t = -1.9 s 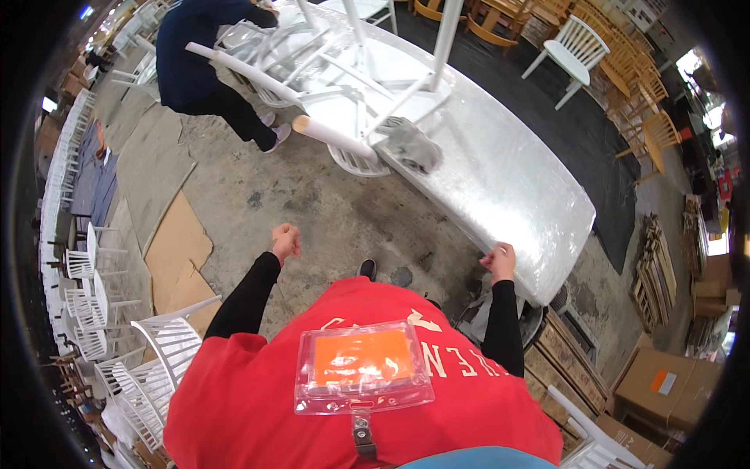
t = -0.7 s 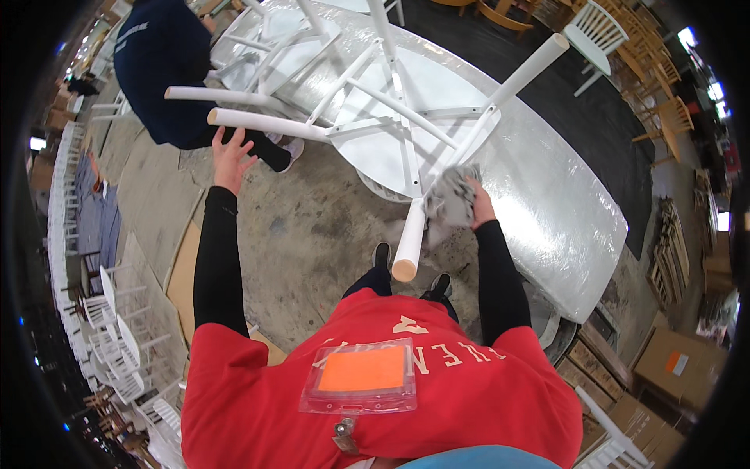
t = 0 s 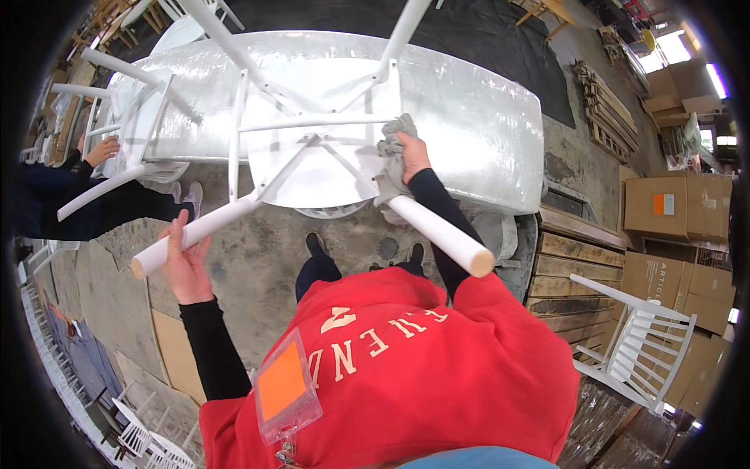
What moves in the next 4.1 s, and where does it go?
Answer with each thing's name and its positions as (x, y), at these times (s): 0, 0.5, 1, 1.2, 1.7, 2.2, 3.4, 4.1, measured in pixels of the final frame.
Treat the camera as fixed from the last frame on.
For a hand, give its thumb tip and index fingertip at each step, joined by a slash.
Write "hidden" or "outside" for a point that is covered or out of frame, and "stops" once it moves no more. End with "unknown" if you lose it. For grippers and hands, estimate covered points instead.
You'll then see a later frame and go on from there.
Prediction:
grey cleaning cloth: (395, 158) (406, 157) (404, 155) (398, 151) (427, 211) (379, 111) (427, 127) (401, 176)
white wooden chair: (316, 129) (345, 123) (346, 124) (335, 121) (332, 117) (316, 113) (308, 96) (322, 101)
left hand: (170, 217)/(173, 216) (203, 159)/(205, 163) (207, 155)/(206, 158) (201, 166)/(201, 167) (216, 185)/(213, 166) (192, 177)/(200, 181) (172, 179)/(192, 184) (162, 181)/(182, 182)
right hand: (391, 127)/(384, 127) (419, 130)/(410, 129) (414, 130)/(408, 130) (407, 129)/(404, 129) (429, 196)/(427, 198) (363, 121)/(379, 99) (421, 157)/(415, 130) (402, 170)/(414, 171)

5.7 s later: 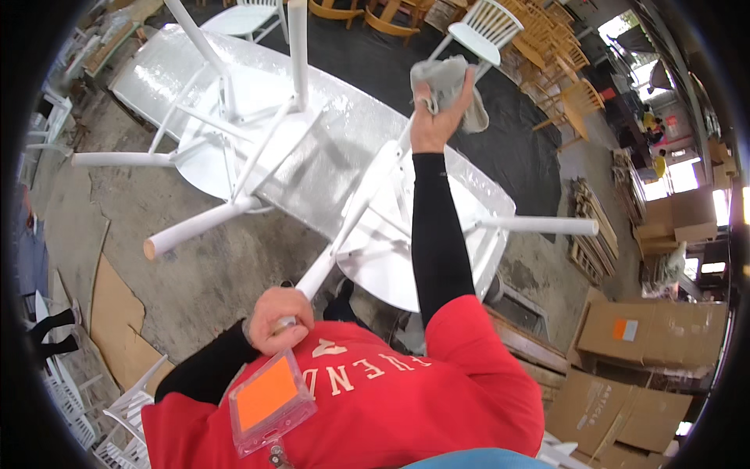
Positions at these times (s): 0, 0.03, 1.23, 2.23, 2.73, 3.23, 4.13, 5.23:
grey cleaning cloth: (445, 89) (452, 89) (510, 256) (529, 215) (462, 352) (436, 342) (432, 342) (353, 324)
white wooden chair: (402, 237) (407, 236) (447, 240) (449, 245) (445, 256) (431, 284) (444, 284) (430, 295)
left hand: (305, 332)/(305, 329) (304, 331)/(306, 329) (284, 312)/(291, 313) (282, 311)/(288, 310) (297, 328)/(301, 322) (293, 322)/(300, 321) (259, 290)/(282, 294) (283, 295)/(279, 251)
right hand: (418, 83)/(473, 71) (421, 94)/(468, 83) (514, 232)/(515, 229) (525, 214)/(540, 213) (465, 337)/(462, 347) (443, 348)/(444, 336) (450, 332)/(436, 334) (352, 344)/(347, 321)

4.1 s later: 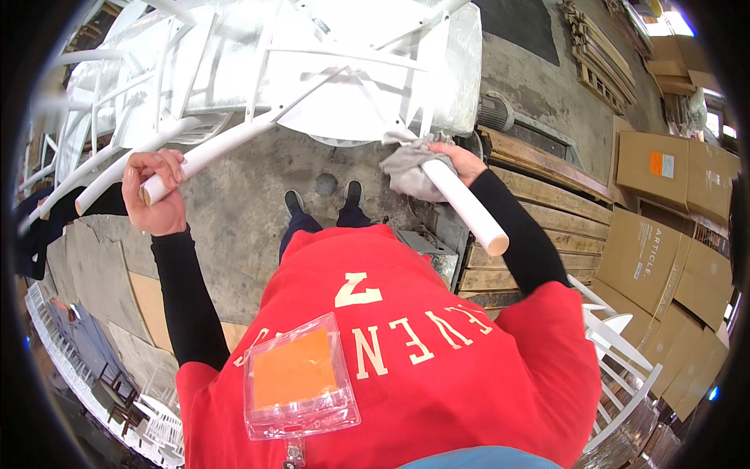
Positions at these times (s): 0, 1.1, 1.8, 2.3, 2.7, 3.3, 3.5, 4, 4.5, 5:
grey cleaning cloth: (410, 166) (275, 172) (357, 85) (316, 84) (381, 122) (340, 132) (369, 119) (320, 114) (323, 96) (324, 97)
white wooden chair: (352, 67) (304, 72) (249, 61) (254, 44) (259, 36) (294, 40) (298, 44) (311, 55) (314, 51) (325, 55)
left hand: (127, 174)/(156, 167) (146, 165)/(130, 129) (178, 194)/(191, 168) (170, 205)/(180, 187) (174, 209)/(186, 190) (166, 201)/(179, 184) (166, 199)/(180, 185) (158, 188)/(173, 182) stops
right hand: (428, 146)/(412, 155) (283, 195)/(269, 171) (366, 96)/(383, 84) (331, 95)/(324, 69) (382, 136)/(395, 118) (338, 144)/(335, 116) (366, 121)/(377, 106) (303, 118)/(299, 102) (321, 108)/(319, 95) (314, 110)/(312, 97)

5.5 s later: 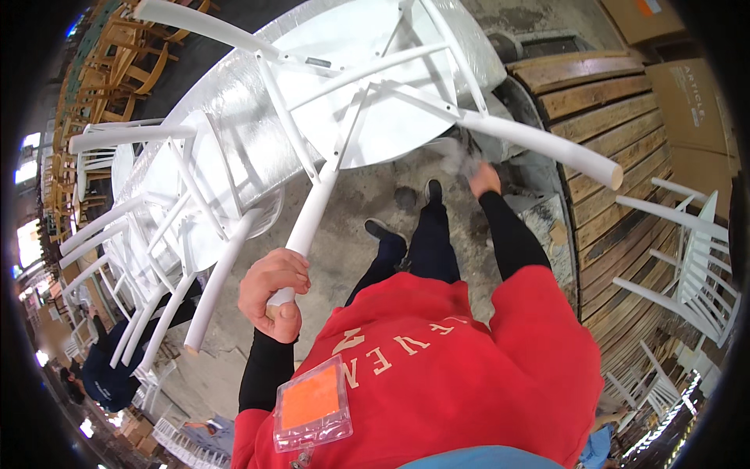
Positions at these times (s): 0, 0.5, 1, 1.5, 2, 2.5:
grey cleaning cloth: (457, 158) (408, 85) (408, 52) (405, 54) (330, 19) (344, 61)
white wooden chair: (370, 84) (357, 64) (344, 63) (326, 62) (295, 80) (290, 73)
left hand: (287, 306)/(298, 288) (296, 303)/(303, 289) (299, 317)/(312, 289) (284, 305)/(304, 280) (296, 292)/(306, 271) (267, 313)/(299, 277)
right hand: (470, 170)/(474, 155) (393, 88)/(411, 62) (387, 68)/(399, 56) (412, 62)/(410, 43) (322, 31)/(322, 20) (344, 69)/(338, 59)

